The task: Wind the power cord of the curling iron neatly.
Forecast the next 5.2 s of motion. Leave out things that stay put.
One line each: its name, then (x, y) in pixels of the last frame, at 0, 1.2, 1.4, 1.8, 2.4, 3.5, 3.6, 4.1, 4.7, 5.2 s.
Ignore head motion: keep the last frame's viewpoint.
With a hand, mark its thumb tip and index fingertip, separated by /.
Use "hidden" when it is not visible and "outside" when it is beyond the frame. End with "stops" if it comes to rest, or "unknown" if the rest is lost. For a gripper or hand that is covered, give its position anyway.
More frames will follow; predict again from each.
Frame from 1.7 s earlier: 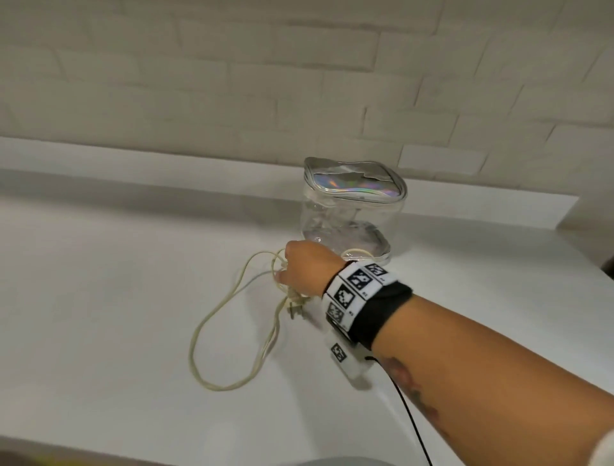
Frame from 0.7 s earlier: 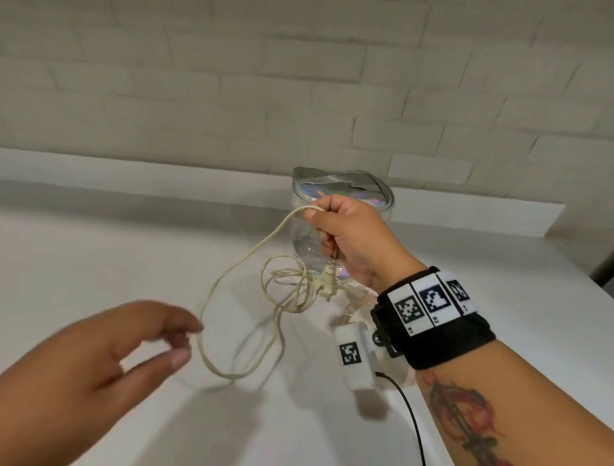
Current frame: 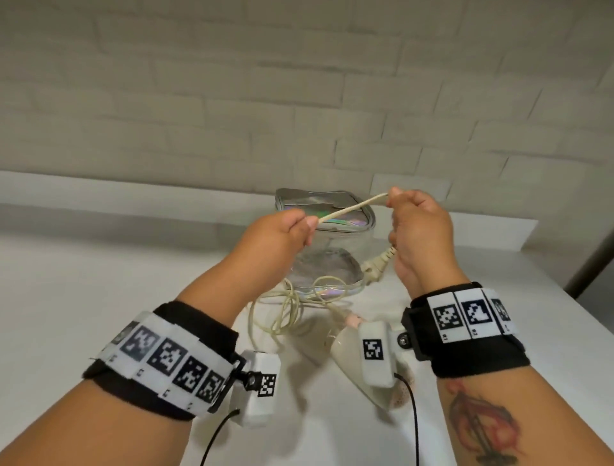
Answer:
cream power cord with plug: (297, 288) (283, 302) (331, 224) (283, 323) (342, 242) (337, 245) (333, 245) (270, 342) (322, 238) (313, 243)
left hand: (314, 218)/(308, 246) (307, 227)/(297, 252) (299, 229)/(293, 256) (320, 239)/(321, 260) (305, 248)/(295, 273) (293, 252)/(292, 272) (295, 248)/(294, 268) (314, 253)/(314, 271) (302, 242)/(295, 264) (289, 251)/(284, 273)
right hand: (392, 188)/(388, 200) (365, 217)/(374, 237) (394, 220)/(395, 240) (325, 237)/(305, 231) (383, 204)/(385, 213) (388, 203)/(390, 212) (377, 214)/(376, 221) (312, 214)/(317, 231) (348, 208)/(342, 210) (333, 200)/(337, 216)

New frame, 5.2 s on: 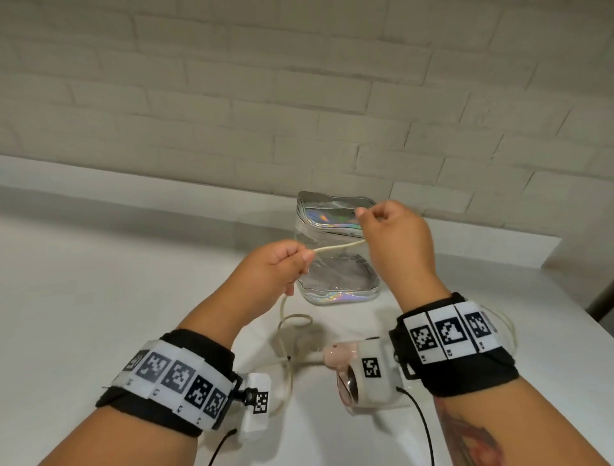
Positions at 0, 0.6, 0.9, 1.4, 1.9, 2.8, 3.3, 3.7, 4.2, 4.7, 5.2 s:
cream power cord with plug: (338, 247) (346, 227) (320, 252) (349, 253) (317, 233) (326, 231) (341, 237) (307, 238) (311, 235) (357, 239) (337, 251)
white and pink hair styling appliance: (353, 375) (353, 375) (353, 375) (353, 375) (361, 400) (336, 400) (314, 407) (318, 357) (312, 329) (319, 345) (335, 348)
left hand: (314, 253)/(308, 275) (317, 261)/(316, 277) (330, 254)/(323, 272) (331, 250)/(321, 272) (329, 239)/(327, 256) (322, 237)/(310, 257) (340, 288)/(362, 284) (325, 257)/(319, 201) (333, 237)/(299, 189) (360, 259)/(370, 260) (347, 260)/(377, 252)
right hand: (359, 205)/(361, 221) (310, 233)/(306, 236) (317, 219)/(327, 235) (372, 208)/(362, 208) (308, 204)/(320, 216) (334, 220)/(354, 235) (380, 195)/(389, 218) (332, 257)/(339, 282) (327, 294)/(356, 310) (377, 231)/(376, 236) (333, 270)/(333, 280)

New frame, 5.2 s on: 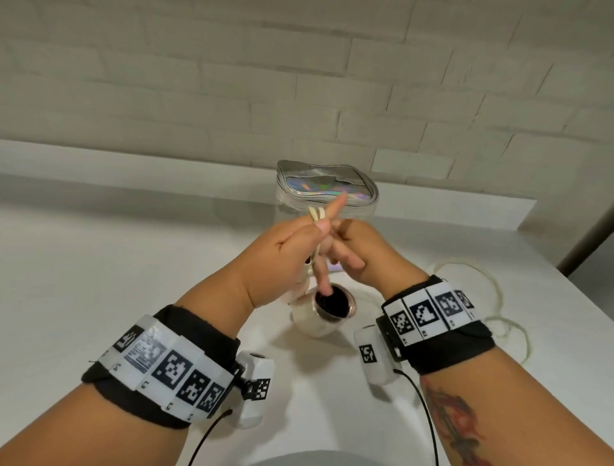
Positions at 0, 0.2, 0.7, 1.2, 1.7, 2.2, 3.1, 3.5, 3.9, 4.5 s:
cream power cord with plug: (319, 217) (294, 204) (292, 204) (318, 219) (292, 205) (295, 207) (313, 204) (295, 202) (325, 222) (302, 218)
white and pink hair styling appliance: (318, 309) (317, 303) (319, 302) (322, 324) (322, 315) (320, 320) (327, 333) (326, 328) (325, 347) (310, 362)
left hand: (329, 224)/(359, 215) (311, 210)/(302, 172) (325, 206)/(302, 168) (342, 227)/(367, 261) (328, 208)/(337, 167) (320, 198)/(325, 190) (348, 212)/(345, 153) (324, 209)/(297, 162) (356, 235)/(358, 241) (322, 210)/(351, 206)
right hand: (316, 237)/(316, 247) (315, 243)/(310, 250) (324, 245)/(328, 253) (321, 204)/(317, 215) (313, 259)/(305, 260) (320, 236)/(321, 246) (318, 252)/(311, 259) (319, 251)/(331, 260) (337, 197)/(339, 194) (323, 242)/(316, 257)

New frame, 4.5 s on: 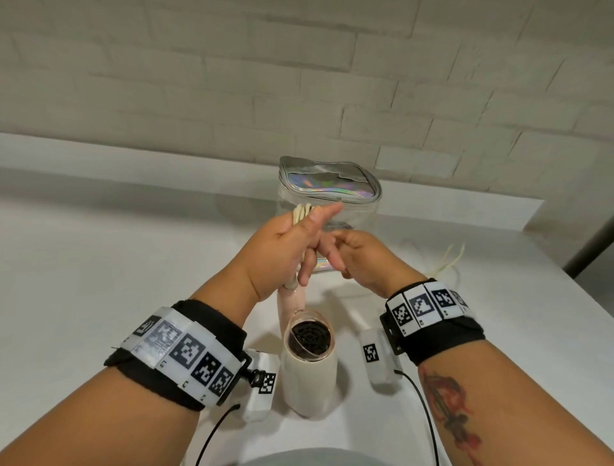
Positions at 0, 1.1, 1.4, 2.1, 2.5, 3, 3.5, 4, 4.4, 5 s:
cream power cord with plug: (302, 214) (316, 218) (326, 226) (258, 187) (308, 216) (311, 222) (291, 200) (330, 245) (339, 242) (344, 246)
white and pink hair styling appliance: (308, 360) (311, 342) (303, 378) (294, 300) (332, 327) (316, 358) (308, 336) (299, 382) (304, 372) (314, 371)
left hand: (322, 207)/(352, 203) (348, 238)/(346, 235) (351, 233)/(372, 262) (302, 173)/(303, 146) (353, 235)/(348, 233) (336, 204)/(370, 217) (327, 205)/(317, 193) (345, 279)/(342, 291) (351, 258)/(345, 253) (338, 217)/(334, 239)
right hand: (324, 240)/(316, 254) (361, 186)/(365, 189) (334, 200)/(325, 212) (327, 259)/(321, 266) (344, 197)/(341, 204) (325, 238)/(320, 251) (329, 266)/(309, 271) (320, 223)/(293, 199) (337, 214)/(327, 223) (351, 217)/(359, 249)

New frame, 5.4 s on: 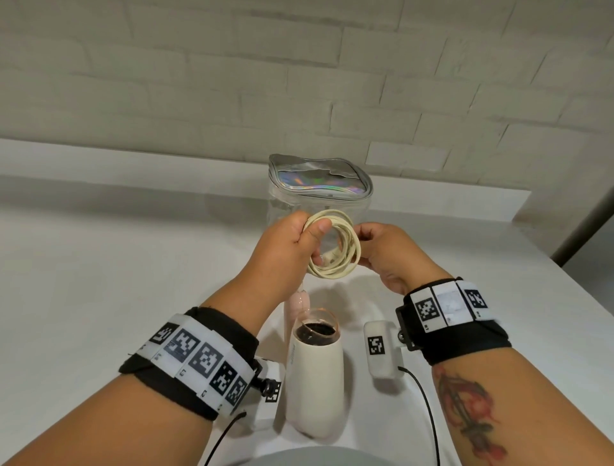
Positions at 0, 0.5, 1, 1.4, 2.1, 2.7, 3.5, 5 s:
cream power cord with plug: (332, 245) (326, 244) (319, 240) (303, 228) (335, 241) (327, 247) (319, 245) (339, 217)
white and pink hair styling appliance: (315, 371) (309, 370) (312, 365) (316, 350) (319, 367) (315, 365) (316, 374) (319, 326)
left hand: (324, 218)/(320, 238) (320, 216)/(318, 233) (311, 211)/(310, 235) (293, 200)/(299, 216) (328, 212)/(328, 232) (328, 218)/(319, 235) (322, 211)/(312, 223) (345, 231)/(353, 194)
right hand: (340, 245)/(338, 243) (338, 232)/(329, 234) (342, 242)/(315, 241) (306, 254)/(298, 217) (369, 185)/(361, 193) (342, 252)/(327, 253) (331, 221)/(329, 204) (329, 236)/(320, 214)

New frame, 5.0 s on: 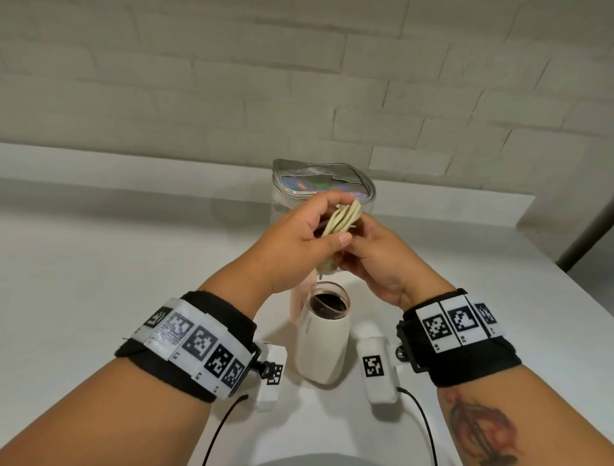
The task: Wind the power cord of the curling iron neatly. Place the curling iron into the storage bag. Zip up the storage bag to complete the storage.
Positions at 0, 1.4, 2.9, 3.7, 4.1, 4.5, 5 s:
cream power cord with plug: (342, 223) (333, 227) (349, 146) (340, 233) hidden hidden hidden
white and pink hair styling appliance: (320, 331) (315, 303) (336, 204) (325, 279) (307, 281) stops
clear storage bag with holographic lid: (321, 189) (321, 189) (322, 247) (316, 259) (308, 266) (310, 262) (315, 268)
left hand: (347, 237)/(355, 201) (329, 254)/(322, 247) (357, 206)/(337, 192) (344, 262)/(322, 261) (352, 196)/(342, 219) (315, 194)/(304, 189) (332, 199)/(321, 204)
right hand: (332, 242)/(322, 220) (320, 252)/(312, 245) (362, 149)/(352, 145) (332, 152)/(325, 150) (327, 225)/(325, 226) (344, 198)/(338, 201) (350, 211)/(338, 212)

